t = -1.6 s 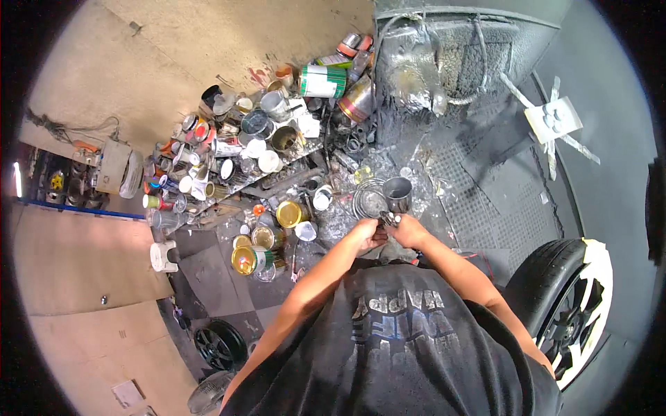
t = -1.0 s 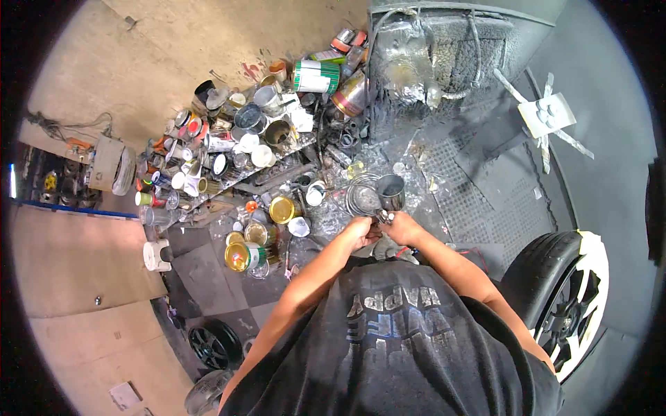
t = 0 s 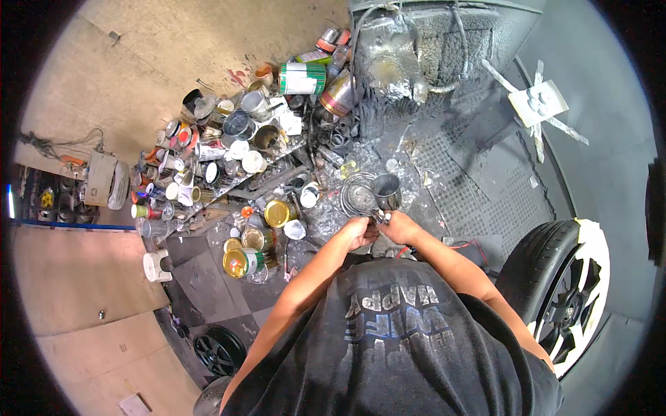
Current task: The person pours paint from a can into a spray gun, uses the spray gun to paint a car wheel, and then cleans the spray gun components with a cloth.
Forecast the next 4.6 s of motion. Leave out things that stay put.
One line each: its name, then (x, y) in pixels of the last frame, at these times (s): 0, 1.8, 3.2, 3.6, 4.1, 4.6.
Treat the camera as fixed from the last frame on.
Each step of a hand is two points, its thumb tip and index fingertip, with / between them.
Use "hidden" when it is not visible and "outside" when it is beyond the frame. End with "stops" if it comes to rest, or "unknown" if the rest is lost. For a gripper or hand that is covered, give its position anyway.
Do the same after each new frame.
metal spray gun with cup: (384, 201) (483, 137) (489, 134) (421, 194) (391, 220) (399, 226)
red spray gun air cap: hidden (445, 128) (450, 131) (392, 213) hidden hidden
left hand: (371, 220)/(377, 223) (460, 203)/(467, 196) (442, 187)/(443, 182) (393, 219)/(390, 205) (382, 246)/(377, 240) (386, 256)/(384, 248)
right hand: (379, 226)/(382, 222) (459, 147)/(456, 154) (462, 152)/(459, 149) (406, 223)/(403, 217) (390, 252)/(382, 243) (398, 257)/(393, 247)

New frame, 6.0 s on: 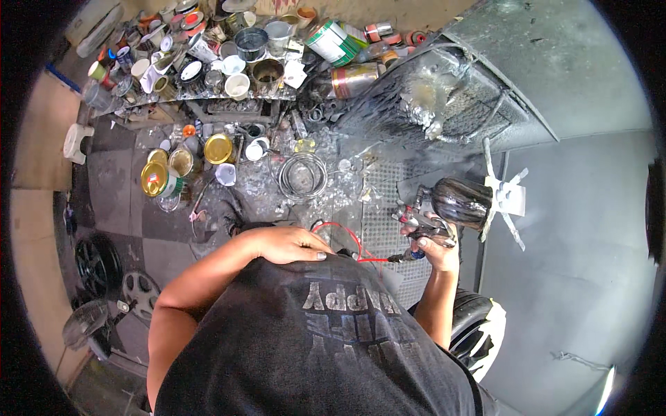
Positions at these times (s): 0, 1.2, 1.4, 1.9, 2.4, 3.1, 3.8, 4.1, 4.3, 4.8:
metal spray gun with cup: (441, 214) (358, 183) (385, 194) (402, 194) (376, 184) (325, 213) (305, 217) (299, 207) (301, 193) (354, 186)
green and white can with gold top: (159, 181) (159, 181) (159, 181) (159, 181) (159, 181) (157, 180) (165, 183) (188, 176) (221, 164) (337, 139)
red spray gun air cap: (401, 215) hidden hidden hidden hidden hidden hidden (271, 215) (273, 203) hidden
left hand: (321, 260)/(331, 255) (222, 287)/(223, 282) (234, 298)/(233, 293) (192, 240)/(189, 236) (186, 228)/(184, 226) (156, 189)/(157, 183) (166, 186)/(164, 186) (185, 181)/(186, 178) (218, 173)/(217, 167) (331, 157)/(327, 149)
right hand: (419, 243)/(419, 215) (344, 206)/(344, 200) (367, 202)/(367, 201) (384, 195)/(384, 197) (353, 186)/(355, 191) (310, 232)/(315, 231) (290, 236)/(301, 230) (291, 227)/(294, 222) (292, 211)/(291, 210) (340, 199)/(336, 194)

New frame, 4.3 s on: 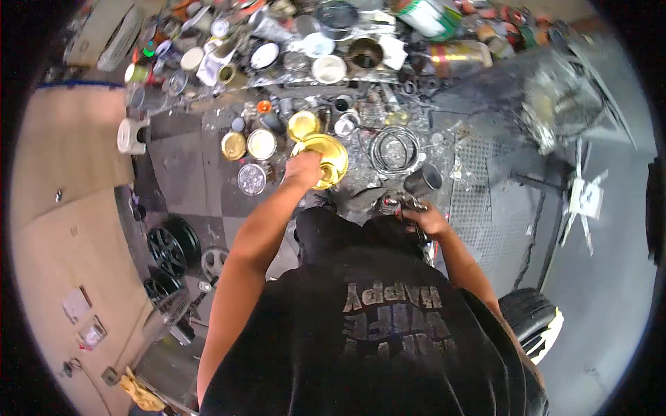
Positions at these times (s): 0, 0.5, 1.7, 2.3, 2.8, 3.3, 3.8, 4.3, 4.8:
metal spray gun with cup: (413, 194) (467, 191) (469, 195) (455, 184) (418, 172) (434, 178) (427, 183) (451, 167) (475, 164)
green and white can with gold top: (322, 160) (453, 143) (434, 154) (416, 148) (373, 140) (283, 175) (249, 176) stops
red spray gun air cap: (383, 204) hidden hidden hidden hidden hidden (402, 162) (423, 151) (454, 157)
left hand: (319, 170)/(316, 162) (451, 166)/(446, 156) (437, 172)/(434, 159) (422, 166)/(416, 153) (378, 157)/(372, 144) (290, 183)/(280, 172) (248, 181)/(248, 172) (249, 177)/(244, 171) (328, 188)/(322, 179)
right hand: (404, 214)/(402, 210) (453, 206)/(449, 198) (456, 207)/(452, 203) (441, 199)/(437, 196) (406, 188)/(403, 183) (422, 196)/(427, 197) (409, 196)/(411, 174) (427, 184)/(434, 169) (458, 180)/(462, 173)

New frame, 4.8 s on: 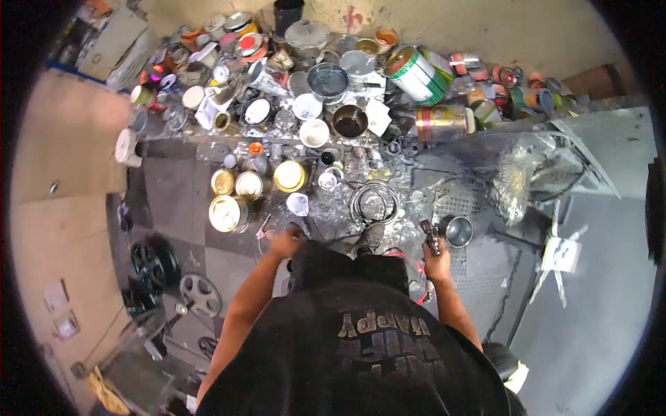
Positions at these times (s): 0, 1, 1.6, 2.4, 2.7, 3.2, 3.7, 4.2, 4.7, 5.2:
metal spray gun with cup: (443, 233) hidden (281, 264) (273, 338) (276, 343) (295, 388) (298, 410) outside outside outside
white cloth rag: hidden (330, 362) (330, 362) (330, 362) (335, 361) (338, 374) (320, 393) (306, 378) (303, 379) (309, 383)
red spray gun air cap: (425, 225) hidden hidden hidden (289, 344) (310, 390) hidden hidden hidden hidden
left hand: (303, 242)/(299, 233) (292, 324)/(287, 320) (326, 365)/(327, 361) (325, 357)/(327, 358) (329, 358)/(330, 357) (338, 388)/(340, 384) (316, 409)/(312, 408) (308, 411)/(308, 405) outside/(306, 413) outside
right hand: (425, 247)/(430, 240) (370, 252)/(370, 242) (301, 275)/(294, 268) (288, 341)/(285, 338) (290, 346)/(288, 343) (302, 390)/(301, 386) (303, 411)/(304, 406) outside/(303, 415) outside outside

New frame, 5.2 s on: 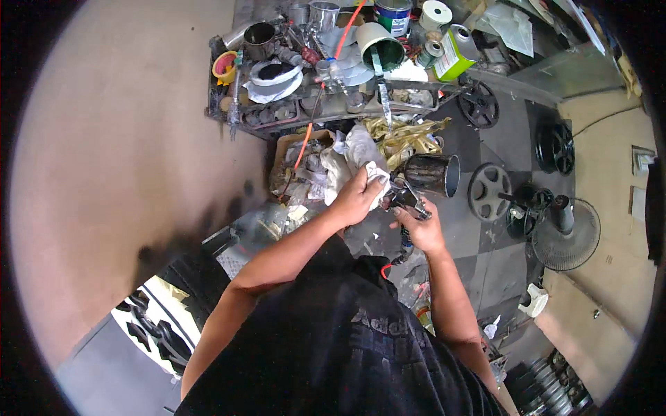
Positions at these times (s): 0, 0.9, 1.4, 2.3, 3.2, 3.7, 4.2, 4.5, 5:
metal spray gun with cup: (418, 189) (445, 319) (417, 360) (432, 354) (417, 391) (422, 392) (422, 395) (421, 393) (419, 401)
white cloth rag: (359, 166) (362, 183) (362, 183) hidden hidden hidden hidden hidden hidden
left hand: (380, 180)/(381, 174) (416, 312)/(415, 300) (396, 351)/(398, 341) (425, 332)/(427, 325) (444, 374)/(436, 368) (440, 374)/(432, 369) (444, 379)/(434, 377) (437, 376)/(430, 373) (452, 374)/(441, 377)
right hand: (395, 209)/(393, 198) (421, 336)/(425, 323) (396, 373)/(405, 364) (421, 366)/(433, 360) (420, 384)/(423, 381) (421, 385)/(425, 382) (419, 388)/(423, 385) (418, 388)/(421, 385) (415, 394)/(419, 390)

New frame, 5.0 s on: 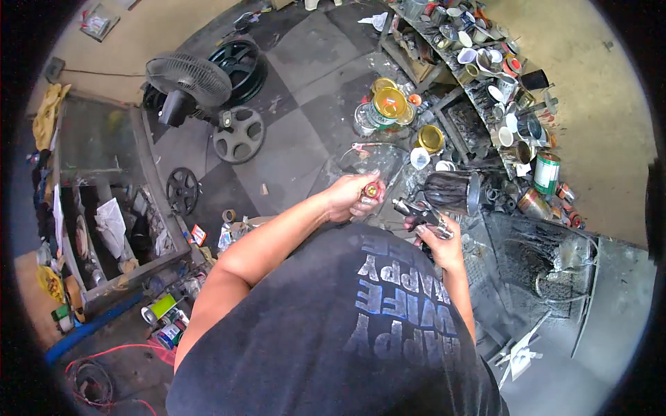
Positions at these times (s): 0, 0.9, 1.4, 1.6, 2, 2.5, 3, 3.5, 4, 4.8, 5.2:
metal spray gun with cup: (437, 204) (441, 207) (439, 206) (439, 207) (438, 209) (434, 208) (520, 271) (566, 301) (584, 253) hidden hidden
red spray gun air cap: (370, 191) (370, 194) (370, 195) (369, 195) (371, 197) (356, 196) (344, 195) (404, 199) (463, 200) (391, 227) (330, 257)
left hand: (377, 171)/(381, 197) (392, 202)/(393, 204) (371, 178)/(384, 191) (370, 178)/(384, 190) (371, 182)/(390, 191) (376, 199)/(384, 197) (349, 197)/(354, 195) (408, 207)/(411, 198) (464, 203)/(456, 182) (400, 235)/(381, 220) (326, 262)/(325, 257)
right hand: (418, 228)/(415, 217) (426, 230)/(424, 211) (425, 228)/(424, 210) (424, 228)/(423, 212) (423, 229)/(420, 215) (417, 228)/(414, 214) (500, 262)/(502, 259) (562, 287)/(561, 288) (596, 257)/(590, 254) (409, 228)/(388, 212) (333, 256)/(330, 253)

